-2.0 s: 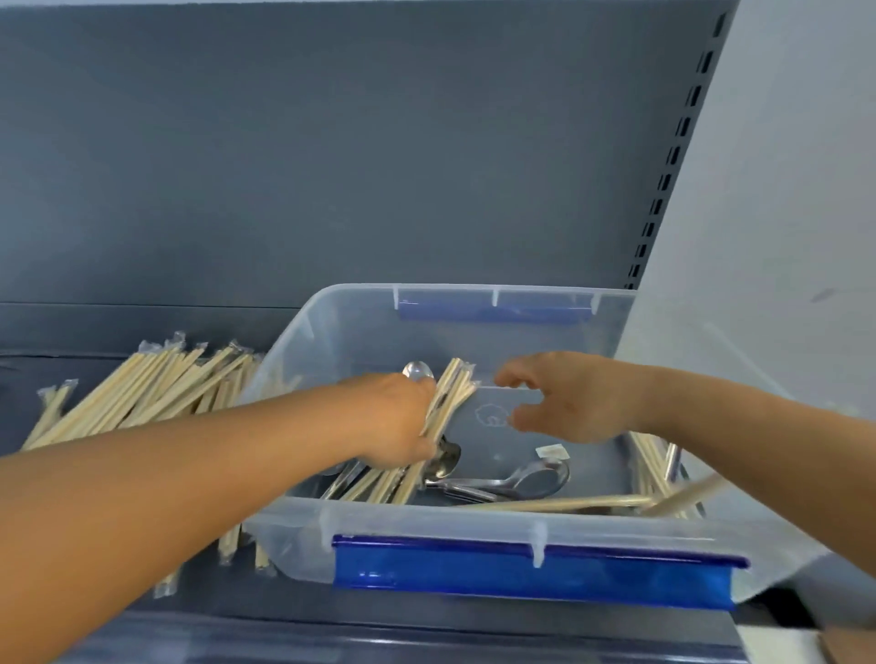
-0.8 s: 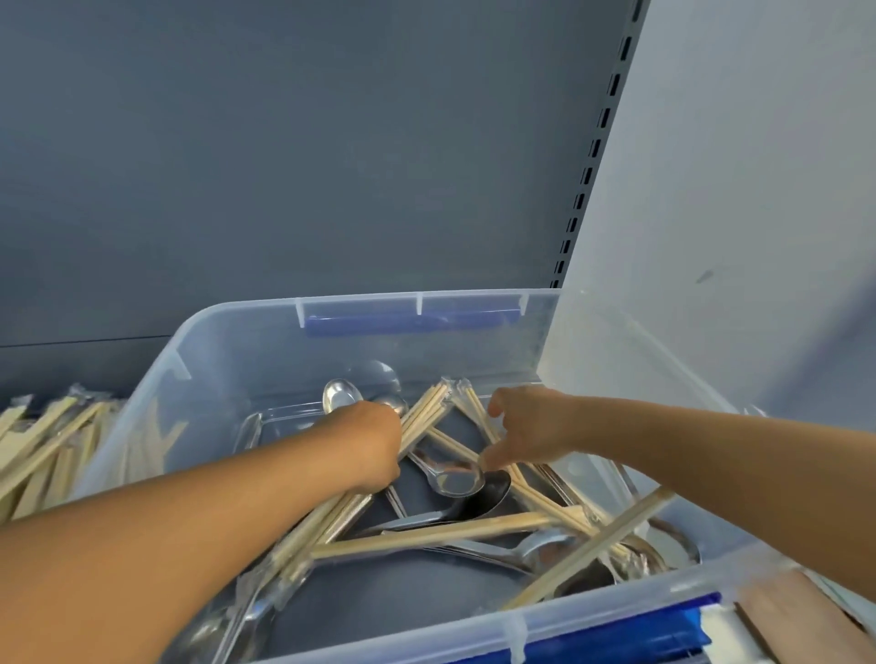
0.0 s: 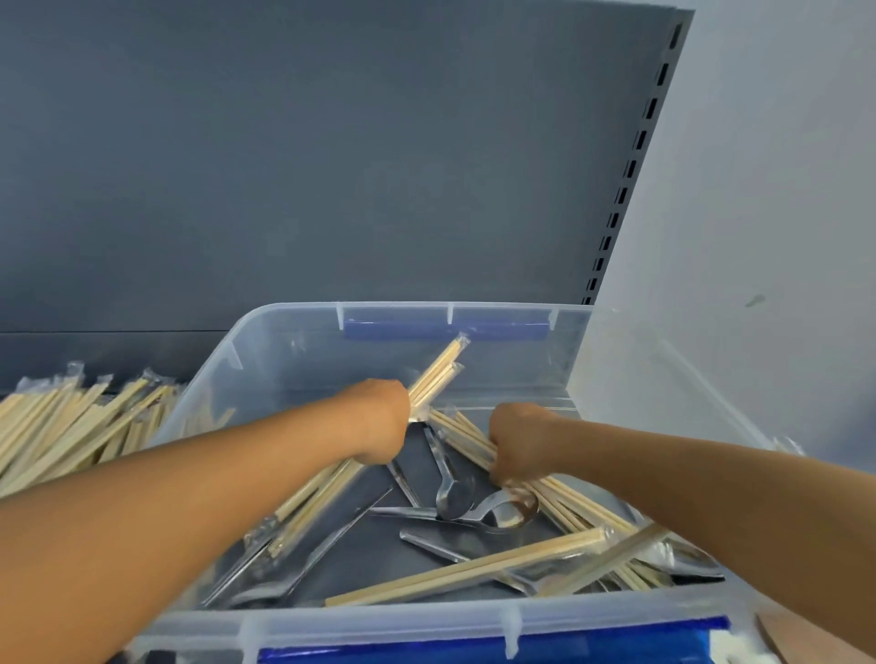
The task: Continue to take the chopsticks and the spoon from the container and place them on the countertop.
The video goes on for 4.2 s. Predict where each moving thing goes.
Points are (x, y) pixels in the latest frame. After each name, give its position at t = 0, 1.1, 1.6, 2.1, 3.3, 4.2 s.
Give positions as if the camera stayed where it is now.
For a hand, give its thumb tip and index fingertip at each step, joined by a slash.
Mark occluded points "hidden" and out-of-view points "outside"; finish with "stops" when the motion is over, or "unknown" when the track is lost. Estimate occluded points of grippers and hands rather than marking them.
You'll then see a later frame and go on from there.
bundle of wrapped chopsticks: (372, 441) (144, 258) (12, 412) outside outside outside
bundle of wrapped chopsticks: (545, 490) (417, 317) (15, 392) (28, 531) hidden hidden
handful of steel spoons: (307, 493) (307, 493) (307, 493) (307, 493) (307, 493) (324, 485)
bunch of steel soup spoons: hidden (454, 522) (454, 522) (454, 522) (454, 522) (479, 463)
left hand: (383, 424)/(383, 423) (157, 226)/(173, 227) unknown
right hand: (490, 476)/(504, 464) (358, 265)/(342, 276) (16, 340)/outside (48, 405)/(44, 408) (442, 434)/(443, 377) (459, 480)/(440, 412)

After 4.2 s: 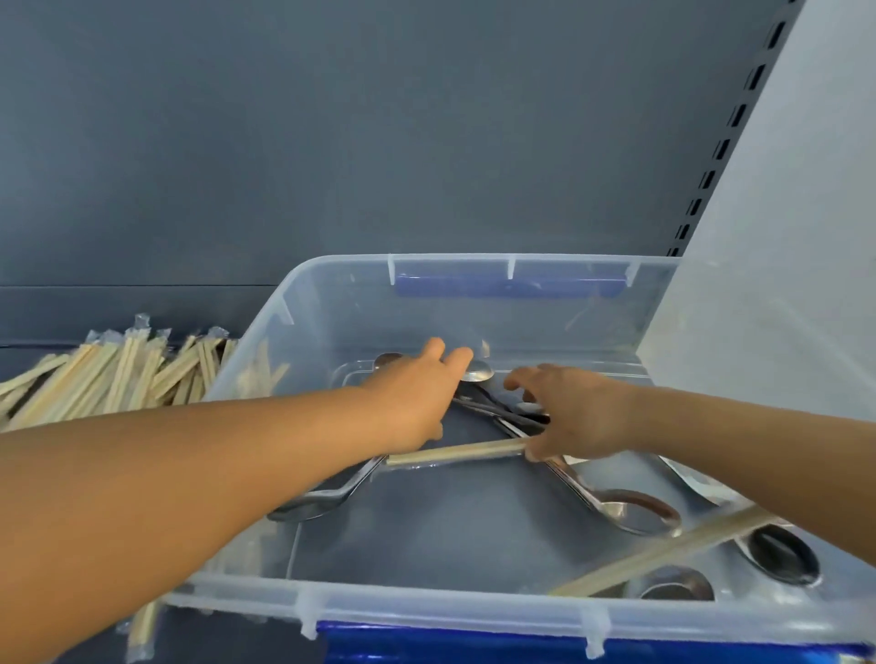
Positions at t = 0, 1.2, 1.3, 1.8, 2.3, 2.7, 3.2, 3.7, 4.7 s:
handful of steel spoons: (376, 445) (395, 384) (394, 376) (382, 331) (310, 292) (386, 325) (210, 228) outside outside
bunch of steel soup spoons: (541, 431) (552, 395) (553, 386) (585, 339) (570, 304) (637, 289) (448, 128) outside outside
left hand: (428, 421)/(457, 366) (396, 386)/(383, 391) (400, 374)/(385, 377) (411, 323)/(385, 343) (346, 277)/(318, 287) (402, 315)/(392, 330) (255, 214)/(220, 252) outside outside
right hand: (517, 448)/(497, 375) (522, 392)/(547, 395) (527, 387)/(539, 400) (547, 329)/(551, 345) (530, 296)/(530, 327) (600, 282)/(595, 307) (426, 117)/(422, 164) outside outside

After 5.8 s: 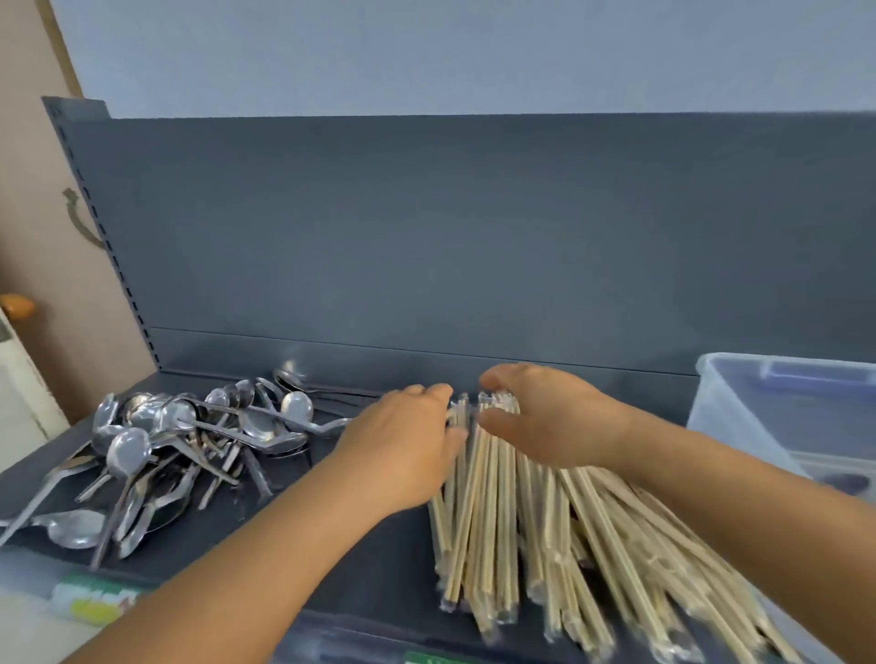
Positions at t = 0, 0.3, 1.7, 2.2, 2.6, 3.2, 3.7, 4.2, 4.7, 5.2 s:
pair of steel spoons: hidden hidden (840, 592) (826, 558) (833, 504) (779, 493) (779, 483) (822, 377) (459, 347) (197, 430)
pair of steel soup spoons: hidden hidden hidden outside outside outside outside outside (655, 357) (329, 396)
left hand: (466, 412)/(453, 383) (689, 414)/(656, 388) outside outside/(837, 499) outside/(854, 522) (788, 483)/(804, 464) (795, 467)/(794, 470) (824, 353)/(822, 371) (472, 313)/(465, 340) (193, 401)/(180, 433)
right hand: (478, 403)/(480, 393) (686, 406)/(668, 379) outside outside outside outside outside outside (613, 327)/(623, 357) (339, 376)/(339, 399)

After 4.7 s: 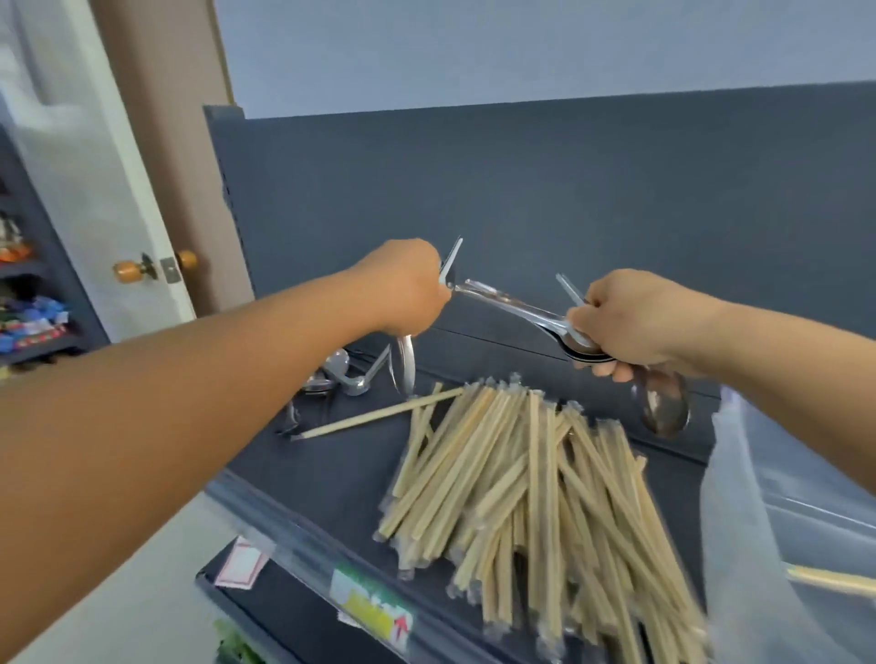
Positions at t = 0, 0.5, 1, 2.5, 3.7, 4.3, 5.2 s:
pair of steel spoons: (418, 312) (246, 354) (220, 376) hidden hidden hidden hidden
pair of steel soup spoons: (589, 345) (352, 352) (331, 351) hidden hidden hidden hidden
left hand: (439, 285)/(421, 307) (245, 331)/(230, 352) (233, 349)/(221, 358) (753, 455)/(715, 422) outside outside outside
right hand: (582, 318)/(587, 350) (356, 334)/(351, 353) (340, 334)/(330, 338) (783, 448)/(763, 413) outside outside outside

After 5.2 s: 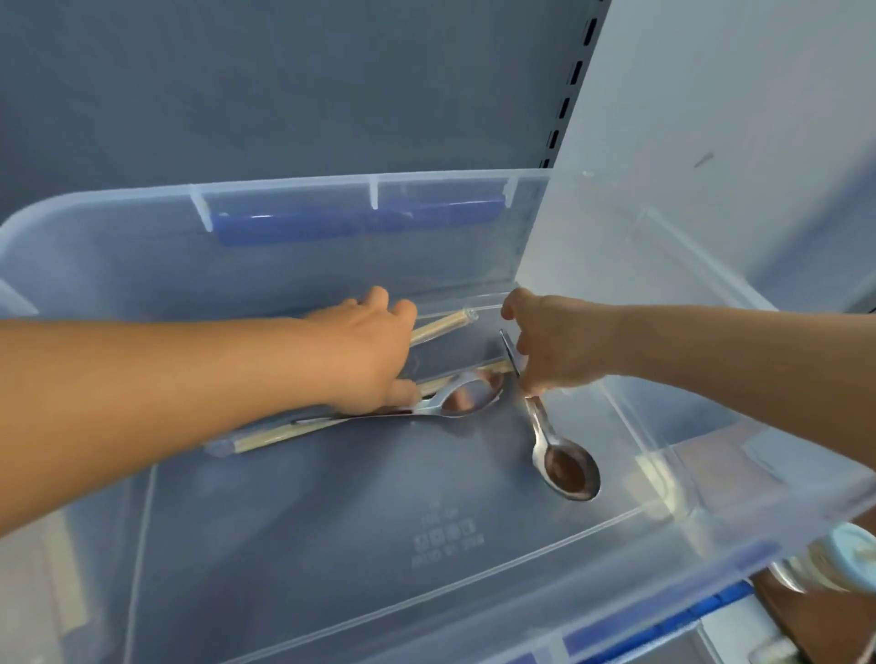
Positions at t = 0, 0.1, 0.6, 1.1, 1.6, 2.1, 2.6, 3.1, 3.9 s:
steel soup spoon: (422, 405) (413, 408) (404, 407) (374, 361) (347, 366) (355, 367) (280, 303) (294, 321) outside
steel soup spoon: (541, 424) (533, 426) (514, 407) (422, 371) (431, 456) (418, 443) (354, 308) (279, 341) outside
two wrapped chopstick pairs: (376, 390) (376, 390) (376, 390) (376, 390) (376, 390) (376, 390) (376, 390) (332, 439) (320, 275)
left hand: (429, 394)/(399, 335) (418, 401)/(388, 348) (378, 426)/(348, 416) (360, 387)/(366, 420) (322, 372)/(332, 332) (329, 388)/(334, 409) (262, 307)/(276, 353) (270, 366)/(288, 385) outside
right hand: (518, 393)/(511, 327) (510, 390)/(505, 339) (501, 349)/(490, 361) (431, 320)/(425, 327) (444, 387)/(406, 325) (448, 366)/(447, 367) (437, 349)/(443, 361) (352, 402)/(354, 379) (337, 268)/(355, 301)

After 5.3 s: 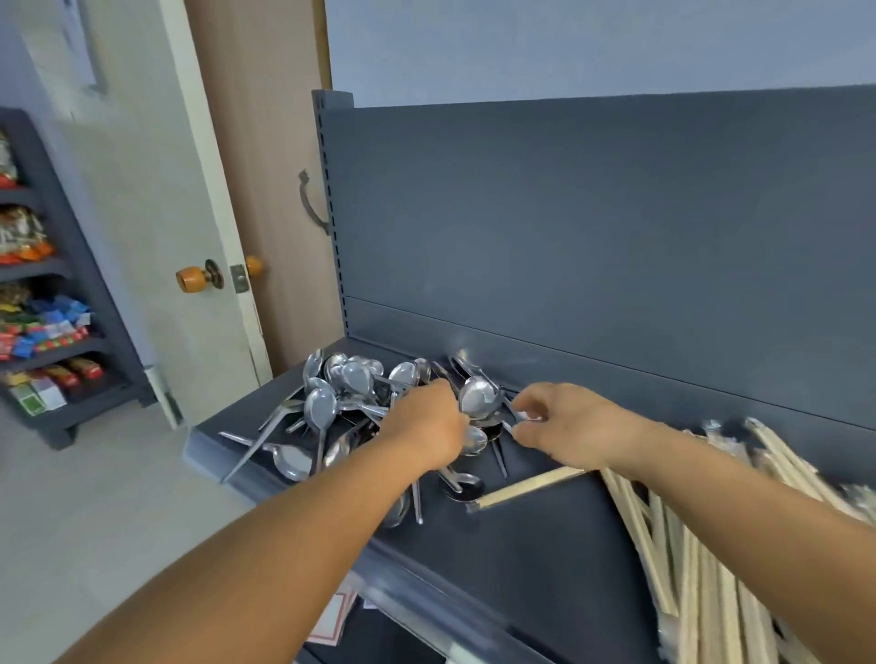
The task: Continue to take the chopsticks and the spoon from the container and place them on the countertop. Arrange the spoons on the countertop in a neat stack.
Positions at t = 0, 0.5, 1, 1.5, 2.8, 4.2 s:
long-handled steel spoon: (281, 411) (281, 411) (281, 411) (297, 403) (302, 378) (293, 368)
wide steel soup spoon: (274, 455) (274, 455) (274, 455) (274, 455) (287, 431) (287, 369)
long-handled steel spoon: hidden hidden (281, 409) (281, 409) (308, 407) (321, 410)
left hand: (460, 409)/(445, 415) (378, 372)/(375, 359) (320, 430)/(341, 373) (343, 421)/(364, 385) (303, 388)/(320, 378) (297, 379)/(291, 399)
right hand: (511, 422)/(509, 401) (427, 386)/(423, 375) (325, 421)/(352, 361) (355, 424)/(380, 376) (316, 431)/(329, 424) (341, 419)/(352, 397)

